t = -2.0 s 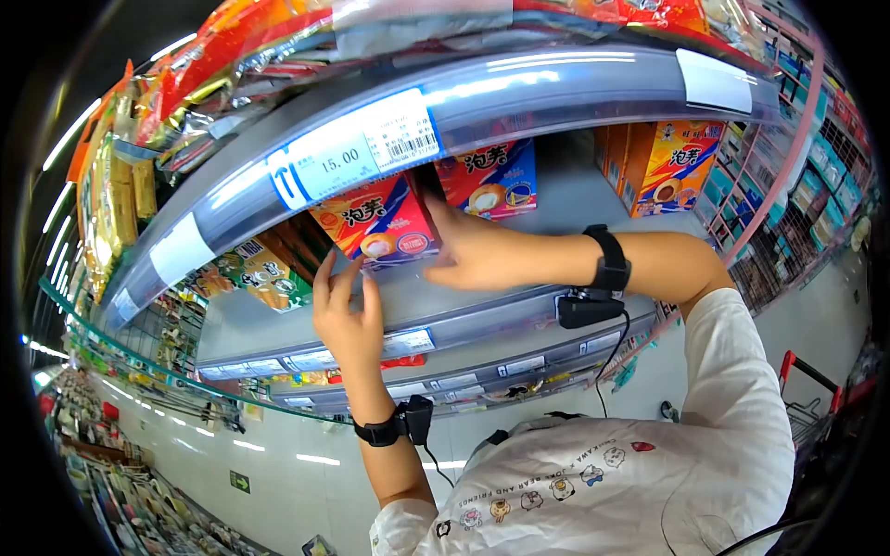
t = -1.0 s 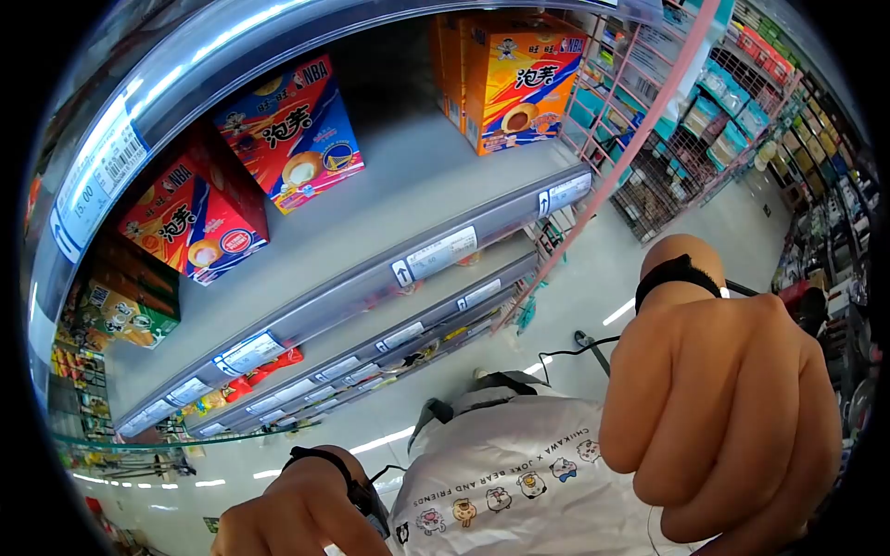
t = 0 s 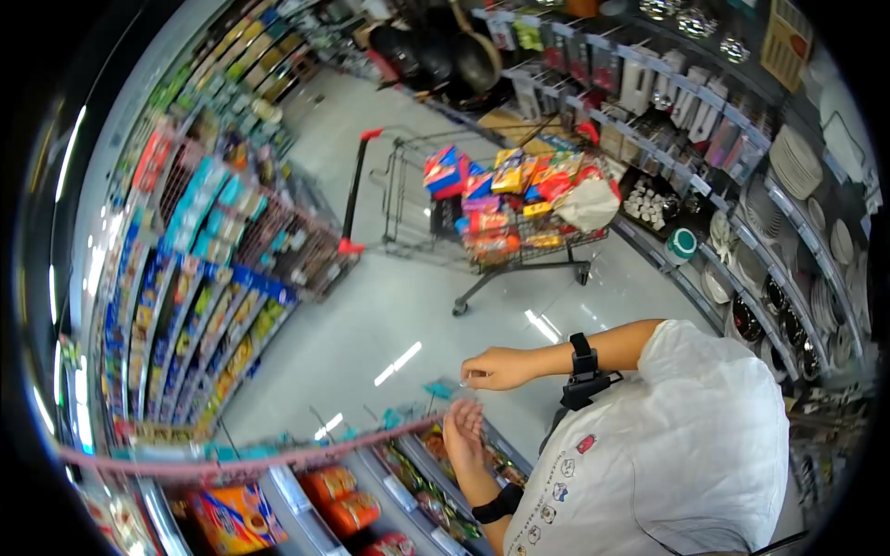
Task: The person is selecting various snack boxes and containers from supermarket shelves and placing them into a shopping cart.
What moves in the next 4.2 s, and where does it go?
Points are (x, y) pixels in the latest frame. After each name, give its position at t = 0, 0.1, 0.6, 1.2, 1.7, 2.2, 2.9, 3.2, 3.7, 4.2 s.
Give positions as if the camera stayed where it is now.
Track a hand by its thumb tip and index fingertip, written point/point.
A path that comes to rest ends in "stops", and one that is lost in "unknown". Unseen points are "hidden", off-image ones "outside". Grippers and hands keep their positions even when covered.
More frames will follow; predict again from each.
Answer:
blue and pink puff snack box: (451, 174) (451, 174) (451, 174) (451, 173) (448, 171) (456, 159) (443, 172) (452, 297) (554, 498) (538, 486)
left hand: (448, 413)/(462, 400) (451, 371)/(468, 360) (498, 237)/(515, 239) (442, 176)/(436, 179) (433, 169)/(424, 173) (444, 140)/(430, 129) (495, 145)/(474, 124) (520, 285)/(488, 261) (568, 509)/(534, 541) (535, 494)/(508, 533)
right hand: (469, 385)/(467, 380) (489, 339)/(486, 334) (543, 200)/(545, 209) (475, 170)/(478, 178) (432, 153)/(454, 148) (460, 141)/(456, 149) (485, 179)/(468, 192) (493, 297)/(485, 325) (554, 486)/(579, 500) (525, 477)/(557, 480)

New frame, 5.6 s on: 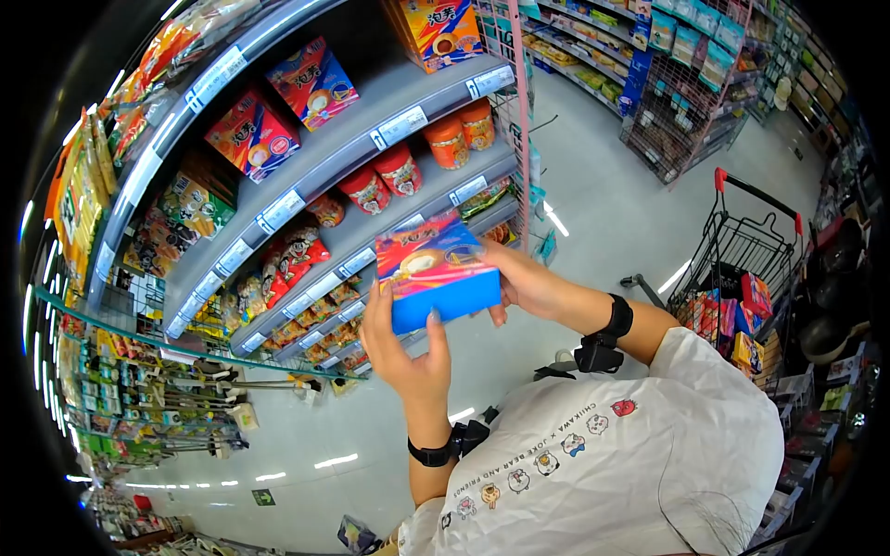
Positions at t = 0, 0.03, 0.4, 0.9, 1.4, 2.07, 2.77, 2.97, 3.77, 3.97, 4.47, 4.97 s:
blue and pink puff snack box: (435, 270) (433, 265) (413, 256) (459, 289) (465, 304) (479, 290) (474, 298) (471, 297) (459, 294) (459, 293) (469, 296) (466, 299)
left hand: (427, 315)/(378, 291) (418, 321)/(372, 298) (396, 321)/(352, 297) (460, 318)/(414, 295) (459, 316)/(438, 291) (473, 306)/(450, 285) (474, 316)/(446, 303) unknown
right hand: (478, 255)/(457, 255) (478, 262)/(461, 240) (485, 310)/(473, 212) (501, 337)/(500, 256) (512, 340)/(505, 258) (748, 226)/outside (785, 187)/outside unknown

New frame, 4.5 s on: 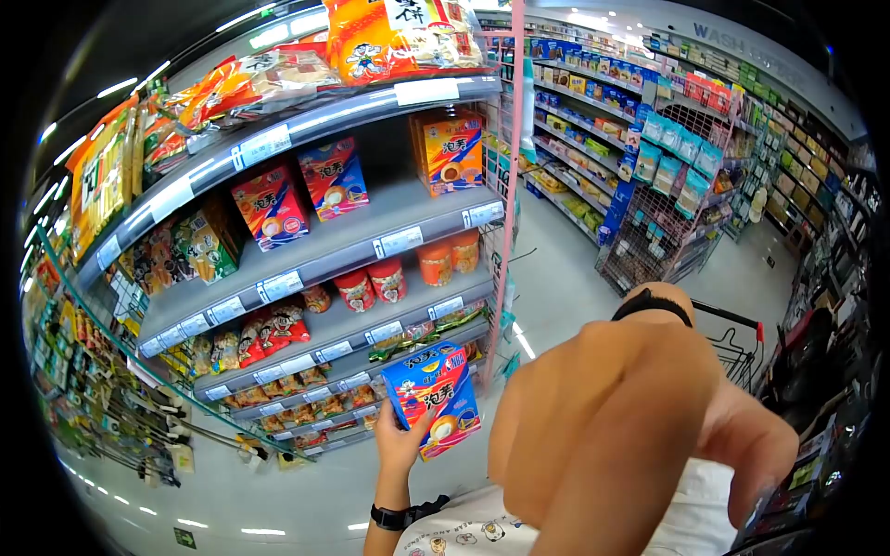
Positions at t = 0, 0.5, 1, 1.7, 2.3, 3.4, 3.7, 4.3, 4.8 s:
blue and pink puff snack box: (435, 399) (432, 402) (406, 386) (486, 312) (375, 195) (391, 172) (387, 172) (388, 173) (380, 168)
left hand: (430, 410)/(411, 398) (429, 412)/(410, 399) (387, 392)/(376, 379) (481, 343)/(448, 307) (344, 243)/(316, 204) (375, 206)/(355, 181) (352, 189)/(309, 171) (349, 200)/(314, 183) (349, 202)/(314, 182)
right hand: (622, 495)/(602, 455) (620, 461)/(569, 403) (476, 353)/(442, 300) (513, 305)/(499, 288) (387, 208)/(387, 177) (403, 178)/(401, 131) (405, 172)/(398, 135) (409, 165)/(397, 137) (396, 156)/(386, 139)

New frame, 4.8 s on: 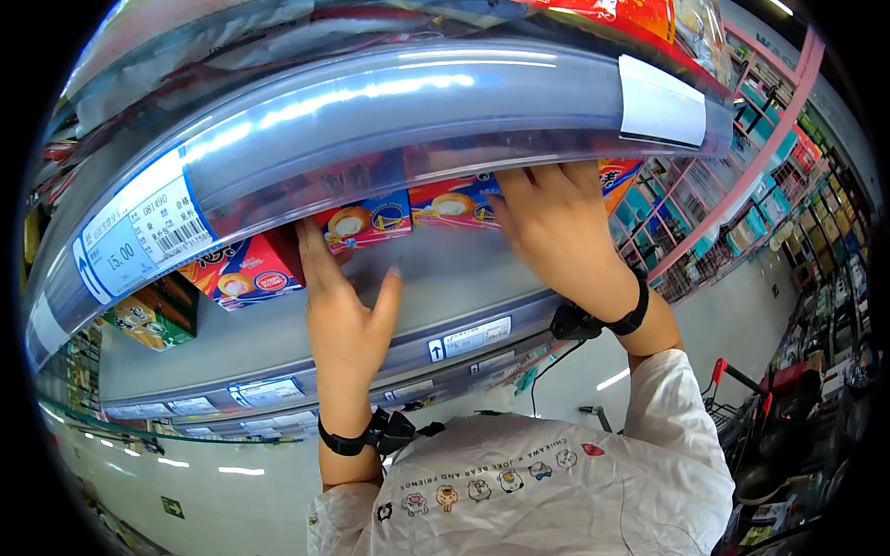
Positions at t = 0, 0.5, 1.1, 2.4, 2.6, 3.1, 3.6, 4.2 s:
blue and pink puff snack box: (456, 200) (490, 166) stops
red puff snack box: (245, 267) (245, 267) (245, 267) (245, 267) (245, 267) (222, 265) (228, 260) (261, 249)
left hand: (388, 271)/(310, 219) (390, 272)/(311, 215) (391, 271)/(319, 215) (358, 285)/(311, 234) (247, 310)/(191, 289) (247, 304)/(172, 297) (252, 305)/(188, 288) (261, 307)/(221, 286)
right hand: (507, 195)/(495, 153) (405, 171)/(405, 138) (389, 153)/(383, 105) (348, 162)/(352, 106) (285, 223)/(297, 170) (207, 240)/(204, 186) (262, 154)/(280, 106) (303, 130)/(326, 89)

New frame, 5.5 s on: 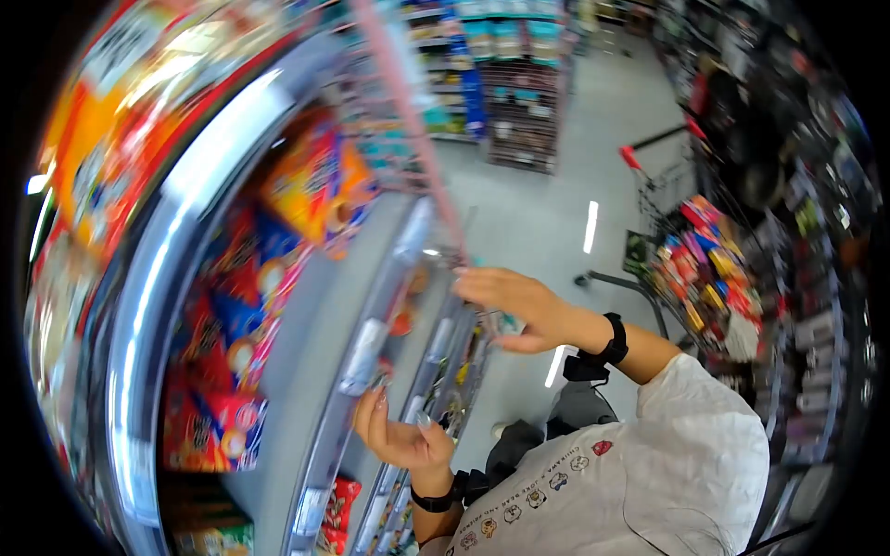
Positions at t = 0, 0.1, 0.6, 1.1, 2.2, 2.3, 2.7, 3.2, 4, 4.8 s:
yellow and purple wafer roll box: (726, 264) (726, 264) (726, 264) (726, 264) (726, 264) (726, 264) (728, 259) (729, 255) (646, 347) (617, 527)
left hand: (425, 411)/(380, 392) (497, 353)/(461, 324) (695, 286)/(685, 267) (742, 289)/(734, 276) (712, 244)/(710, 254) (713, 244)/(710, 255) (725, 253)/(715, 256) (733, 262)/(726, 254) (651, 392)/(624, 383) (569, 552)/(570, 504)
right hand: (499, 340)/(471, 289) (583, 300)/(576, 256) (731, 295)/(730, 285) (755, 318)/(749, 317) (738, 255)/(727, 261) (739, 259)/(729, 264) (733, 265)/(728, 275) (736, 265)/(731, 271) (677, 356)/(663, 352) (676, 495)/(611, 516)

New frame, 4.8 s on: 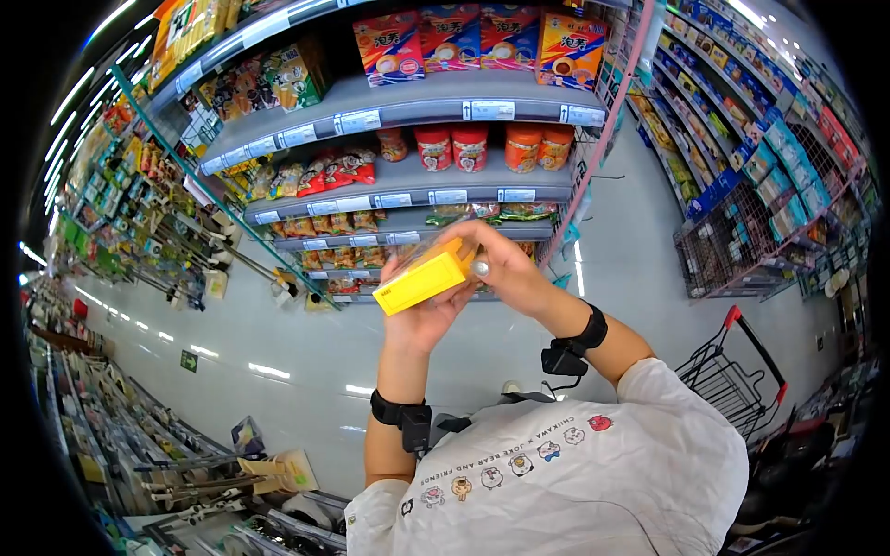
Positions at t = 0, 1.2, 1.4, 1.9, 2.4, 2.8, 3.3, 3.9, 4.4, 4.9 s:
yellow and purple wafer roll box: (426, 274) (305, 206) (270, 215) (206, 159) (194, 117) (208, 105) stops
left hand: (389, 258)/(440, 242) (300, 232)/(277, 206) (266, 232)/(247, 211) (221, 164)/(187, 163) (207, 134)/(182, 128) (212, 123)/(190, 108) (220, 128)/(207, 115) (222, 127)/(217, 118) (222, 126)/(217, 121) (215, 129)/(213, 120)
right hand: (481, 265)/(445, 241) (335, 231)/(337, 181) (299, 231)/(289, 199) (238, 153)/(224, 134) (223, 124)/(224, 115) (226, 115)/(237, 120) (224, 119)/(232, 121) (220, 128)/(233, 112) (215, 126)/(230, 115) (215, 123)/(227, 117)

